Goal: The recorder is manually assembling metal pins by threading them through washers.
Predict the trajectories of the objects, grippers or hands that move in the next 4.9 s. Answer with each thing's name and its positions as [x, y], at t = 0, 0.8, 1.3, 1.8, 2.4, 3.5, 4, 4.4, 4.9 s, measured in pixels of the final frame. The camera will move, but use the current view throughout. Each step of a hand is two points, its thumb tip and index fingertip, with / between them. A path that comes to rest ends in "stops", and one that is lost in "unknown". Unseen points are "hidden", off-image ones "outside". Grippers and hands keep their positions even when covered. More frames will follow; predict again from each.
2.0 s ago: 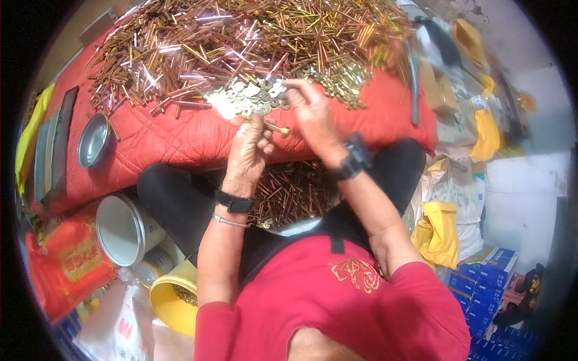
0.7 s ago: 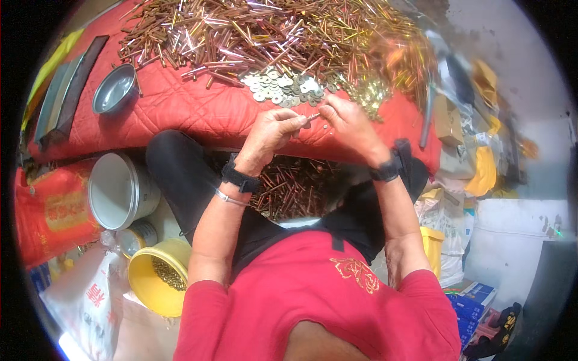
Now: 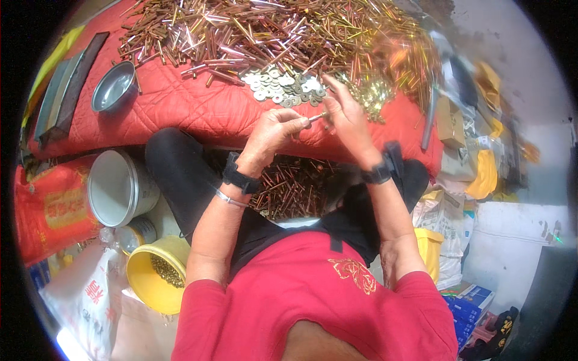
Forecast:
copper-colored metal tube pin: hidden hidden hidden hidden hidden hidden hidden [219, 87] [232, 95]
flat metal washer: hidden hidden hidden hidden hidden [268, 114] [268, 113] [273, 112] [287, 105]
left hand: [307, 122]/[307, 127] [305, 120]/[306, 126] [306, 121]/[306, 127] [298, 118]/[300, 126] [281, 102]/[279, 104] [224, 80]/[220, 66] [233, 75]/[220, 80] [237, 76]/[244, 75] [245, 81]/[251, 78]
right hand: [326, 102]/[325, 79] [320, 108]/[321, 84] [318, 109]/[321, 85] [318, 114]/[315, 92] [329, 90]/[331, 86] [346, 101]/[345, 95] [286, 119]/[282, 112] [285, 114]/[281, 112] [293, 109]/[287, 101]

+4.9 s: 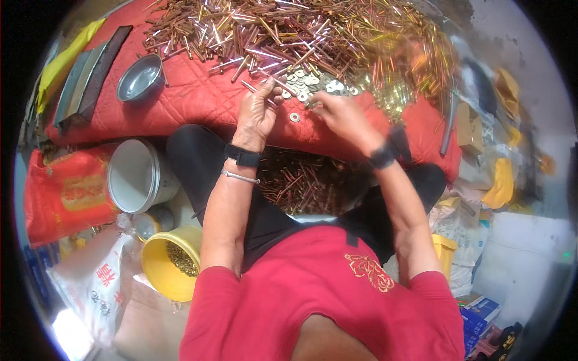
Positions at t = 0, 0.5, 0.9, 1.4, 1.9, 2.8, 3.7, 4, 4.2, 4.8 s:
copper-colored metal tube pin: [278, 83] [298, 89] [308, 95] [294, 108] [313, 112] [315, 121] [327, 115] [327, 117] [327, 116] [330, 120]
copper-colored metal tube pin: [256, 92] [273, 96] [280, 97] [288, 98] [297, 99] [306, 101] [308, 103] [308, 105] stops
flat metal washer: [309, 105] [321, 104] [303, 116] [281, 131] hidden hidden hidden hidden hidden hidden
left hand: [268, 80]/[274, 77] [288, 84]/[290, 82] [311, 96]/[312, 93] [297, 90]/[306, 93] [318, 103]/[321, 108] [324, 112]/[328, 121] [330, 116]/[328, 121] [330, 118]/[328, 124] [330, 117]/[327, 124] [326, 119]/[326, 126]
right hand: [315, 108]/[310, 101] [328, 107]/[326, 98] [322, 88]/[322, 78] [374, 100]/[373, 98] [346, 95]/[344, 90] [344, 104]/[340, 105] [344, 101]/[345, 80] [342, 104]/[343, 83] [340, 104]/[341, 84] [335, 107]/[335, 89]

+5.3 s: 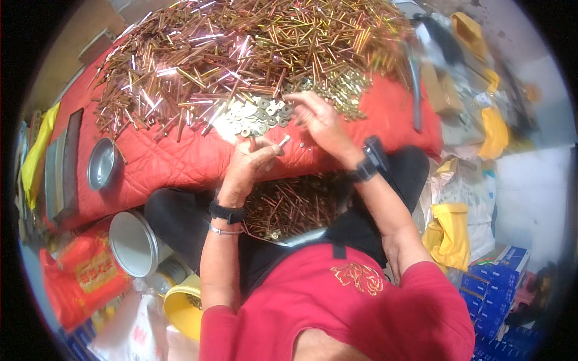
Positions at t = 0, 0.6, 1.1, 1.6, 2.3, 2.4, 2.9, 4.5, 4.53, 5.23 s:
copper-colored metal tube pin: [252, 143] hidden hidden [236, 121] [261, 130] [266, 131] [254, 132] [280, 138] stops
flat metal washer: [275, 151] [275, 151] [275, 151] [271, 139] [275, 126] [276, 130] hidden hidden hidden hidden
small brass screw: hidden hidden [287, 127] [281, 132] [278, 119] [277, 123] hidden hidden hidden hidden
left hand: [278, 149]/[280, 155] [239, 146]/[233, 144] [263, 126]/[263, 123] [239, 123]/[242, 118] [255, 130]/[263, 126] [259, 133]/[266, 130] [245, 126]/[246, 127] [278, 137]/[281, 141] stops
right hand: [297, 108]/[290, 98] [310, 100]/[307, 95] [299, 132]/[295, 123] [289, 134]/[285, 132] [291, 121]/[283, 114] [290, 126]/[282, 120] [279, 127]/[276, 123] [293, 127]/[286, 122] [294, 128]/[289, 124] [288, 120]/[282, 106]

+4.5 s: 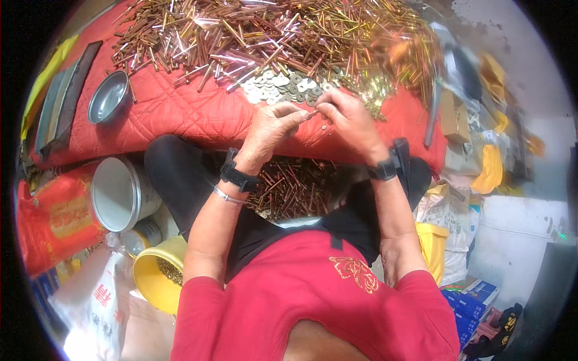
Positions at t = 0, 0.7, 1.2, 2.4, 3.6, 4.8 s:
left hand: [307, 113]/[307, 118] [305, 113]/[305, 119] [307, 114]/[306, 120] [303, 120]/[304, 126] [243, 85]/[241, 78] [285, 91]/[287, 85]
right hand: [322, 109]/[318, 105] [321, 99]/[318, 85] [319, 104]/[318, 81] [319, 124]/[305, 112] [352, 92]/[353, 89] [326, 103]/[322, 96]

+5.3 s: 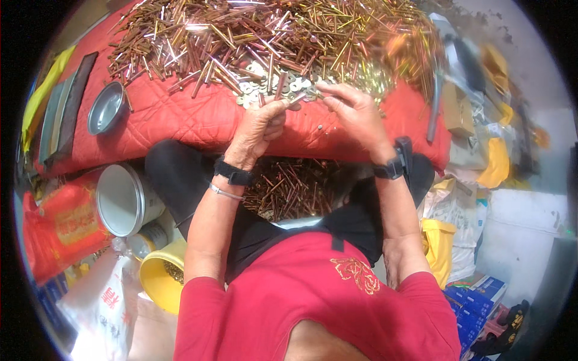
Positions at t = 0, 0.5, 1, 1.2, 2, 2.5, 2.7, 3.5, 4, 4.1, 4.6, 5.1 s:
bunch of copper-colored tube pins: [279, 94] [272, 95] [284, 100] [283, 101] [269, 94] [272, 107] [277, 112] [297, 106] [296, 107] [296, 108] [298, 110] [300, 113]
flat metal washer: hidden [319, 105] [317, 107] [318, 105] [302, 113] [272, 131] [272, 136] hidden hidden hidden hidden hidden
left hand: [284, 101]/[294, 107] [279, 100]/[289, 105] [288, 109]/[295, 115] [287, 110]/[293, 115] [257, 90]/[277, 92] [270, 97]/[284, 104] [277, 96]/[290, 104] [309, 107]/[311, 123] [309, 110]/[310, 126] [307, 111]/[308, 128] [309, 115]/[308, 131] [311, 116]/[310, 134]
right hand: [324, 101]/[319, 89] [324, 108]/[322, 98] [321, 113]/[315, 102] [324, 112]/[317, 100] [309, 116]/[303, 113] [360, 103]/[361, 99] [366, 114]/[369, 109] [332, 102]/[328, 95] [330, 105]/[326, 101] [329, 107]/[324, 105] [328, 108]/[323, 90] [327, 108]/[328, 80]

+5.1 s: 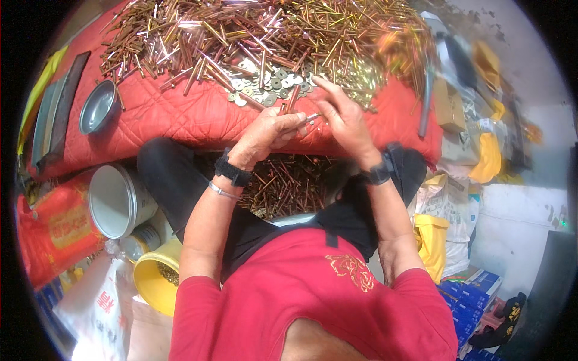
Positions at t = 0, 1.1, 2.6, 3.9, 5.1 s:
bunch of copper-colored tube pins: [293, 108] [291, 111] [258, 89] stops
left hand: [304, 112]/[302, 129] [302, 120]/[298, 135] [260, 88]/[265, 93] [261, 91]/[275, 92] [258, 95]/[248, 103]
right hand: [319, 103]/[320, 76] [319, 106]/[315, 93] [306, 103]/[305, 98] [308, 104]/[308, 103] [306, 105]/[304, 105]

